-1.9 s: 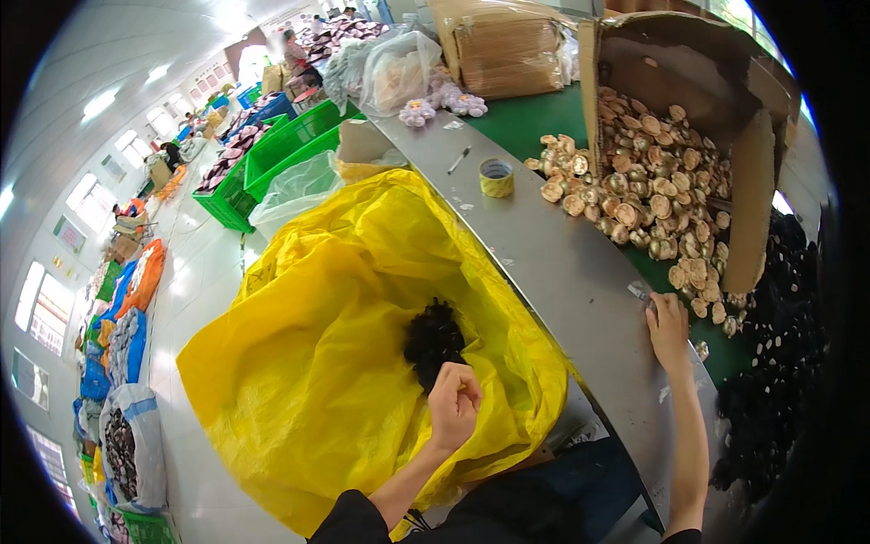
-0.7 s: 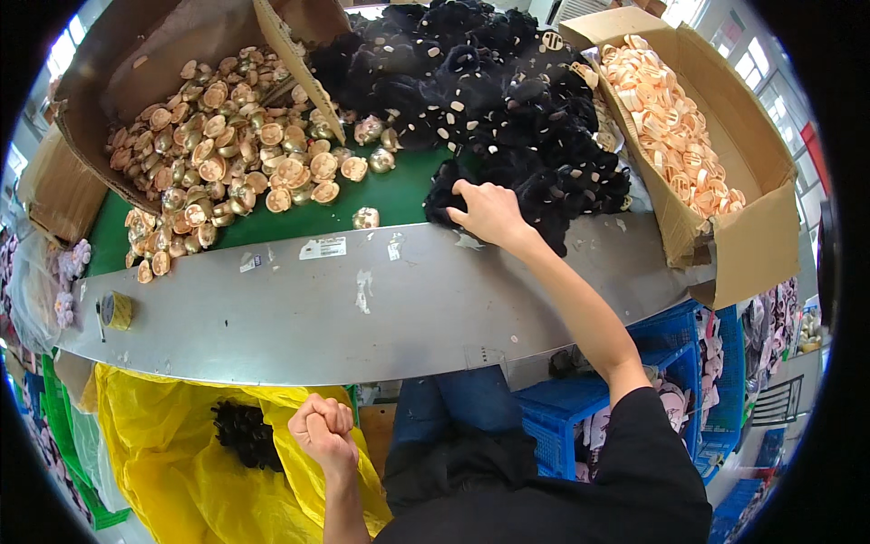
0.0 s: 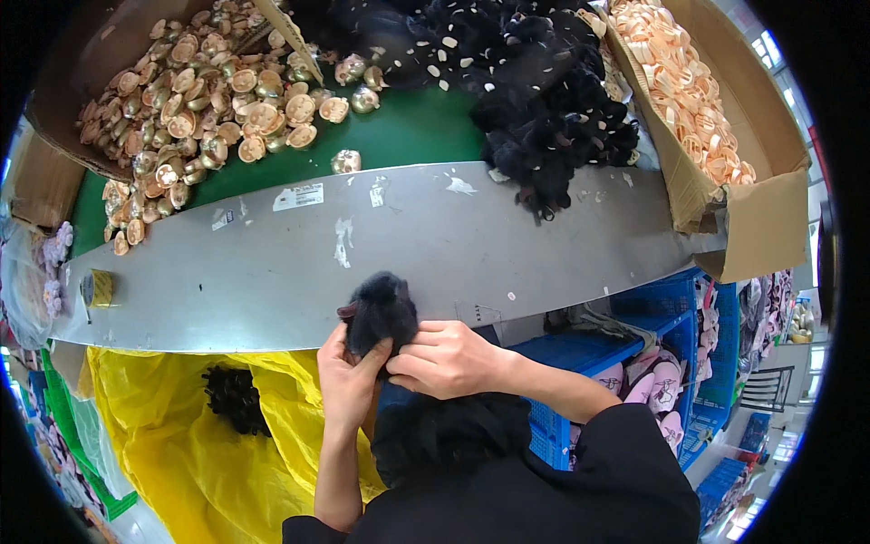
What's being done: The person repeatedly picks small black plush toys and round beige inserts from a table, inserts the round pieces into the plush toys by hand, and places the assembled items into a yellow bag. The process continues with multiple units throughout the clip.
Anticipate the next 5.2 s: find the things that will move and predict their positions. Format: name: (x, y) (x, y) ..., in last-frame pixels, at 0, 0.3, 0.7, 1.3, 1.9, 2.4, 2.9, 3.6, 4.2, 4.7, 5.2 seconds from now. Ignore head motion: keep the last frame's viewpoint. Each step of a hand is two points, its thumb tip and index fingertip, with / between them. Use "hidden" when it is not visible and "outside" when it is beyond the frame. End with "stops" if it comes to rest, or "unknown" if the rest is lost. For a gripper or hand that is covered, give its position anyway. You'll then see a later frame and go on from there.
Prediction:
black horned plush toy: (381, 313) (395, 323) (399, 334) (404, 350) (349, 373) (347, 377) (347, 375) (355, 377) (372, 389) (382, 401) (357, 392)
round gold doll-face insert: hidden hidden hidden hidden (435, 372) (414, 371) (416, 366) (428, 343) (428, 356) (433, 350) (438, 343)
left hand: (389, 340)/(383, 318) (397, 345)/(392, 336) (372, 348)/(355, 326) (394, 406)/(397, 332) (329, 363)/(329, 335) (335, 374)/(342, 346) (332, 366)/(334, 340) (332, 372)/(349, 343) (345, 392)/(356, 357) (382, 425)/(369, 386) (361, 378)/(351, 354)
right hand: (397, 380)/(404, 369) (400, 347)/(402, 325) (408, 354)/(410, 356) (390, 401)/(389, 384) (430, 372)/(418, 350) (392, 372)/(385, 346) (421, 364)/(392, 344) (416, 336)/(403, 320) (383, 361)/(383, 355) (387, 359)/(389, 354) (398, 346)/(409, 323)

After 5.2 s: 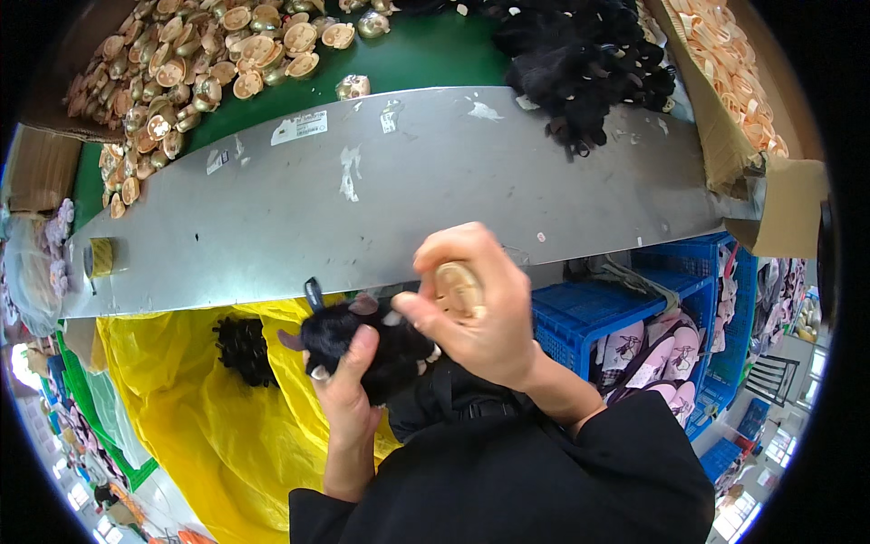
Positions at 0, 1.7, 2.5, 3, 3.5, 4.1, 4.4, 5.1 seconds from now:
black horned plush toy: (364, 347) (368, 371) (345, 337) (375, 340) (376, 360) (363, 340) (361, 328) (374, 298)
round gold doll-face insert: (459, 291) (432, 342) (379, 303) (434, 323) (407, 316) (407, 321) (405, 324) hidden
left hand: (369, 331)/(358, 302) (384, 372)/(358, 332) (324, 339)/(333, 317) (379, 358)/(374, 321) (372, 390)/(373, 322) (386, 359)/(370, 321) (378, 341)/(368, 315) (397, 303)/(386, 294)
right hand: (412, 294)/(425, 266) (403, 355)/(409, 310) (368, 352)/(325, 298) (393, 360)/(403, 318) (380, 353)/(379, 325) (391, 328)/(378, 306) (385, 334)/(378, 288) (375, 264)/(375, 243)

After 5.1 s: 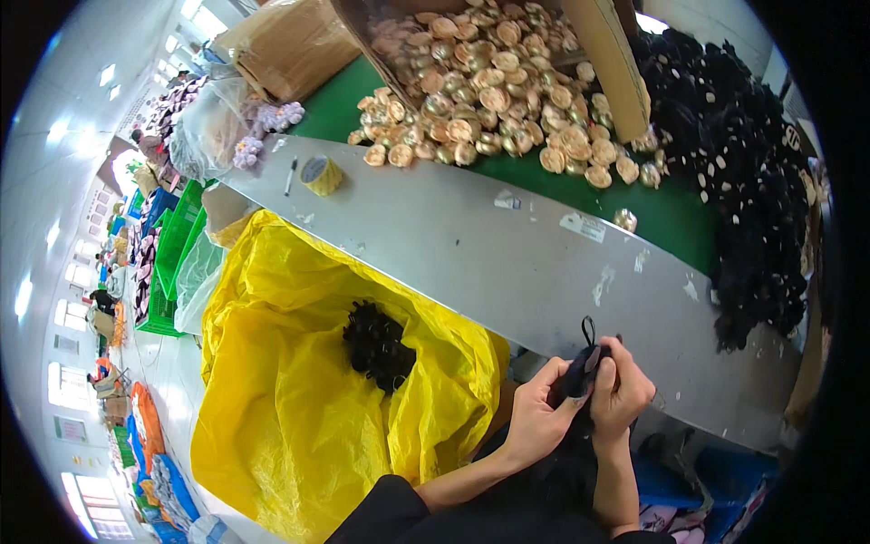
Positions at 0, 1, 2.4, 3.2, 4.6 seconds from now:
black horned plush toy: (582, 375) (586, 393) (595, 392) (610, 382) (541, 363)
left hand: (591, 387)/(586, 377) (587, 400)/(594, 385) (585, 401)/(576, 395) (588, 414)/(574, 363) (535, 379)/(522, 341)
right hand: (605, 354)/(606, 341) (609, 430)/(589, 385) (581, 410)/(612, 398) (597, 390)/(625, 369) (629, 203)/(631, 176)

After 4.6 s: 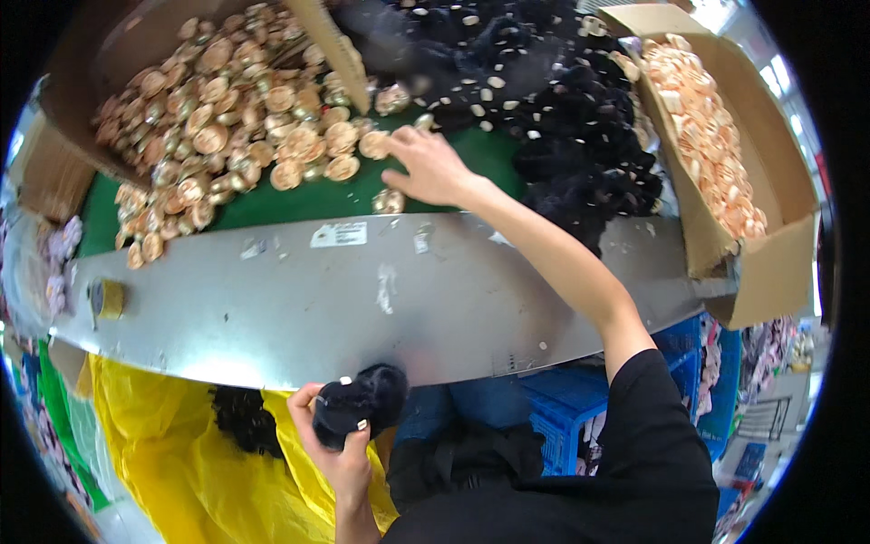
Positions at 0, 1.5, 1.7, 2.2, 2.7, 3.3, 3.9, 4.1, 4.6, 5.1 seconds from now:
black horned plush toy: (359, 404) (448, 401) (478, 397) (446, 435) (427, 421) (413, 383) (413, 388) (414, 376) (387, 391) (263, 480)
round beige plastic insert: hidden (604, 276) (528, 361) (461, 409) (468, 418) (441, 390) hidden hidden hidden hidden
left hand: (363, 421)/(326, 394) (448, 421)/(433, 370) (482, 412)/(475, 380) (471, 410)/(453, 388) (439, 421)/(427, 401) (402, 406)/(402, 372) (430, 398)/(418, 407) (425, 394)/(415, 400) (382, 414)/(371, 415) (260, 493)/(249, 497)
right hand: (391, 175)/(384, 145) (597, 263)/(606, 256) (519, 356)/(529, 336) (449, 426)/(448, 391) (455, 357)/(456, 390) (420, 403)/(457, 392) (434, 365)/(424, 361) (428, 334)/(421, 335) (398, 401)/(405, 370) (361, 380)/(350, 363)

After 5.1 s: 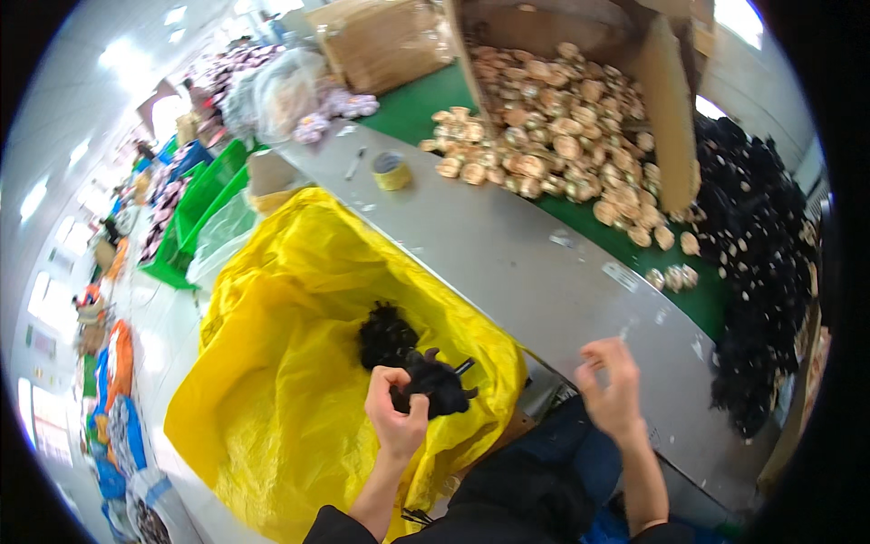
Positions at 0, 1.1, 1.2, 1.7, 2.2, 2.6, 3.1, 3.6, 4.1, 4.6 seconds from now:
black horned plush toy: hidden hidden hidden hidden (721, 334) (687, 348) (614, 398) (609, 401) (607, 409) (613, 417)
round gold doll-face insert: hidden hidden (645, 235) (715, 335) (719, 348) (723, 362) (643, 422) (639, 429) hidden hidden
left hand: (415, 392)/(405, 387) (512, 377)/(518, 387) (512, 380)/(519, 387) (528, 385)/(532, 393) (574, 382)/(571, 389) (625, 398)/(620, 345) (623, 411)/(622, 388) (596, 415)/(602, 391) (592, 400)/(600, 370) (599, 441)/(602, 410)
right hand: (582, 369)/(587, 353) (630, 241)/(628, 228) (637, 243)/(638, 222) (723, 311)/(716, 329) (723, 325)/(732, 312) (705, 358)/(700, 352) (624, 409)/(634, 396) (625, 413)/(627, 413) (614, 434)/(614, 425) (586, 445)/(596, 434)

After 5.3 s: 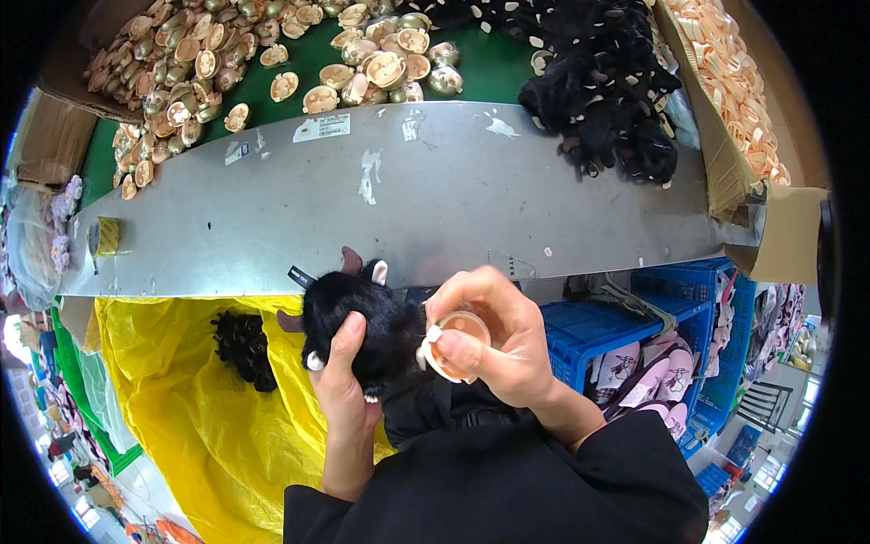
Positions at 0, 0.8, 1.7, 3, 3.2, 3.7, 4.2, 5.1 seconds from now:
black horned plush toy: (362, 326) (363, 334) (369, 326) (412, 354) (420, 352) (402, 322) stops
round gold doll-face insert: (458, 345) (441, 326) (416, 301) (443, 303) (444, 306) (456, 326) (458, 319) (433, 307)
left hand: (357, 318)/(348, 277) (364, 331)/(371, 298) (385, 331)/(358, 314) (401, 368)/(406, 318) (419, 382)/(422, 339) (414, 342)/(402, 308) (413, 337)/(407, 309) (412, 323)/(389, 325)
right hand: (442, 340)/(437, 313) (417, 326)/(407, 300) (395, 288)/(408, 266) (433, 309)/(415, 296) (425, 316)/(416, 297) (467, 323)/(431, 293) (447, 337)/(443, 284) (412, 309)/(425, 265)

